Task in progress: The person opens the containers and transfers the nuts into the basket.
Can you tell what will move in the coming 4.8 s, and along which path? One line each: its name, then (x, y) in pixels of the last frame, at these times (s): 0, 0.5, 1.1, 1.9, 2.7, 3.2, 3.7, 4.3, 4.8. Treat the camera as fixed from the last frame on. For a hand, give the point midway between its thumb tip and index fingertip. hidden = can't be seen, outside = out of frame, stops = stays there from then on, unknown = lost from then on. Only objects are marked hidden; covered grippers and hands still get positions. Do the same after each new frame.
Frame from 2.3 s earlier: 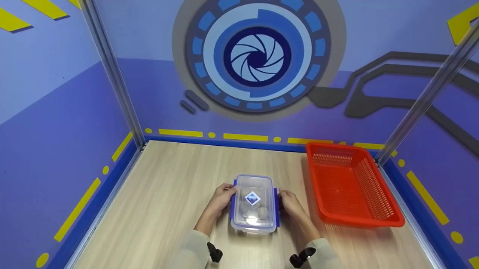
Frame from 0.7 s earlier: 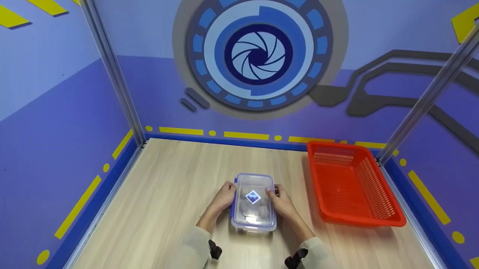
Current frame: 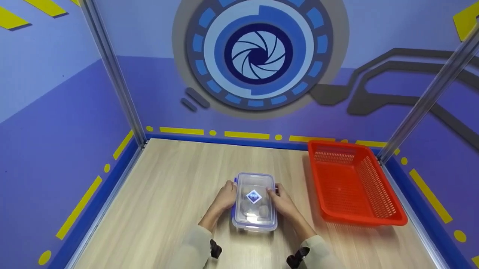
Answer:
right hand: (271, 190) (272, 189) (271, 190) (273, 191) (276, 201) stops

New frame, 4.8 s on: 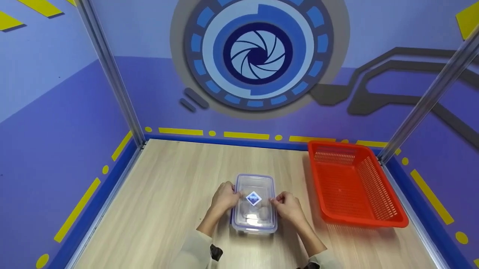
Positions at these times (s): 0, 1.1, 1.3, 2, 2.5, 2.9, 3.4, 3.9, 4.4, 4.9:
clear plastic lid with blue rim: (254, 202) (254, 191) (252, 189) (240, 171) (232, 160) (225, 165) (217, 173) (205, 177) (197, 180) (192, 189)
left hand: (240, 195) (239, 184) (237, 180) (224, 161) (213, 157) (203, 162) (198, 171) (190, 171) (183, 174) (179, 182)
right hand: (276, 204) (276, 193) (274, 191) (264, 177) (258, 166) (252, 168) (243, 173) (231, 176) (221, 180) (216, 190)

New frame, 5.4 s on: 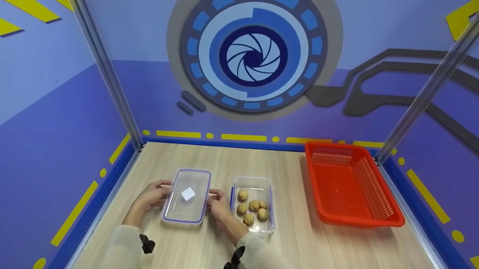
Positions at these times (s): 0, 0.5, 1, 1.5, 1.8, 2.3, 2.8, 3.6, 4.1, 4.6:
left hand: (175, 191) (175, 196) (175, 199) (174, 199) (175, 199) (175, 197) (205, 182) (232, 184) (236, 189) (238, 190)
right hand: (211, 198) (211, 204) (213, 206) (214, 207) (213, 207) (210, 199) (221, 188) (250, 189) (247, 191) (245, 194)

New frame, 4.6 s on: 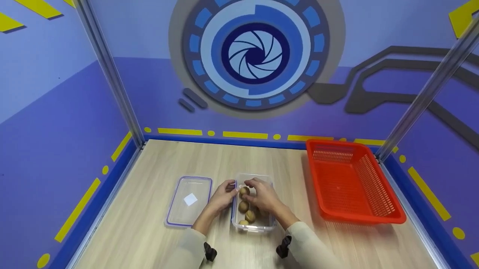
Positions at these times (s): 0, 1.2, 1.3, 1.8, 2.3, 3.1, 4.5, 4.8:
walnut: (244, 193) (243, 193) (243, 193) (244, 193) (244, 193) (244, 193) (263, 178) (275, 176)
right hand: (246, 192) (246, 193) (246, 193) (247, 195) (247, 195) (246, 195) (265, 181) (277, 178)

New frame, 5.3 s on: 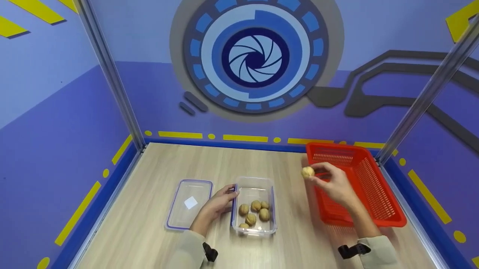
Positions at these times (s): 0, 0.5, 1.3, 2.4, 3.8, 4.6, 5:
walnut: (308, 173) (333, 171) (333, 181) (327, 189) stops
right hand: (311, 175) (336, 173) (336, 183) (334, 184) (268, 190) (246, 204) (245, 206)

